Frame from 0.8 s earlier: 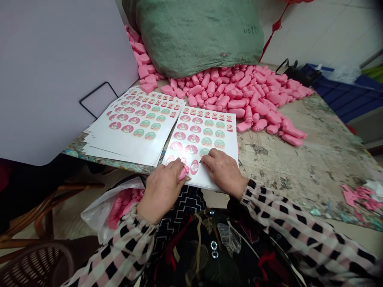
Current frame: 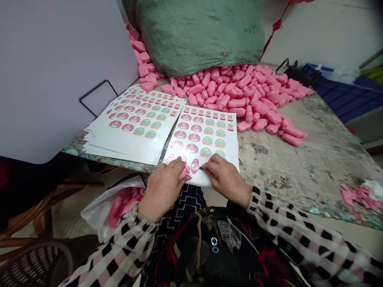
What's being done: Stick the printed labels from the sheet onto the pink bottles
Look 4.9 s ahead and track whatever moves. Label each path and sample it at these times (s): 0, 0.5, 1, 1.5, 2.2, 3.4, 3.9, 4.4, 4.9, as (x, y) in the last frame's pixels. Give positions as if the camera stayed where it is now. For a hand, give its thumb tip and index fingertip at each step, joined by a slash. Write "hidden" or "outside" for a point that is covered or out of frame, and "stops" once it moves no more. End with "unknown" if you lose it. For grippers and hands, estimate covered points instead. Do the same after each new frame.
pink plastic bottle: (184, 171) (185, 172) (185, 171) (184, 170) (176, 181) (196, 194) (182, 200) hidden hidden
oval pink label sticker: (195, 167) (195, 167) (195, 167) (194, 166) (203, 165) (197, 194) (181, 203) hidden hidden
pink plastic bottle: (244, 125) (244, 125) (244, 125) (244, 125) (244, 125) (244, 125) (244, 125) (243, 126) (245, 149)
left hand: (186, 176)/(185, 165) (186, 176)/(185, 163) (186, 176)/(187, 163) (189, 175)/(190, 160) (169, 159)/(187, 163) (211, 201)/(205, 183) (191, 191)/(193, 186) (124, 214)/(126, 201) (202, 180)/(212, 178)
right hand: (209, 170)/(203, 170) (206, 169)/(203, 169) (205, 165)/(204, 166) (199, 162)/(204, 166) (208, 164)/(214, 167) (220, 177)/(223, 181) (236, 151)/(237, 154) (247, 129)/(243, 126) (248, 156)/(243, 144)

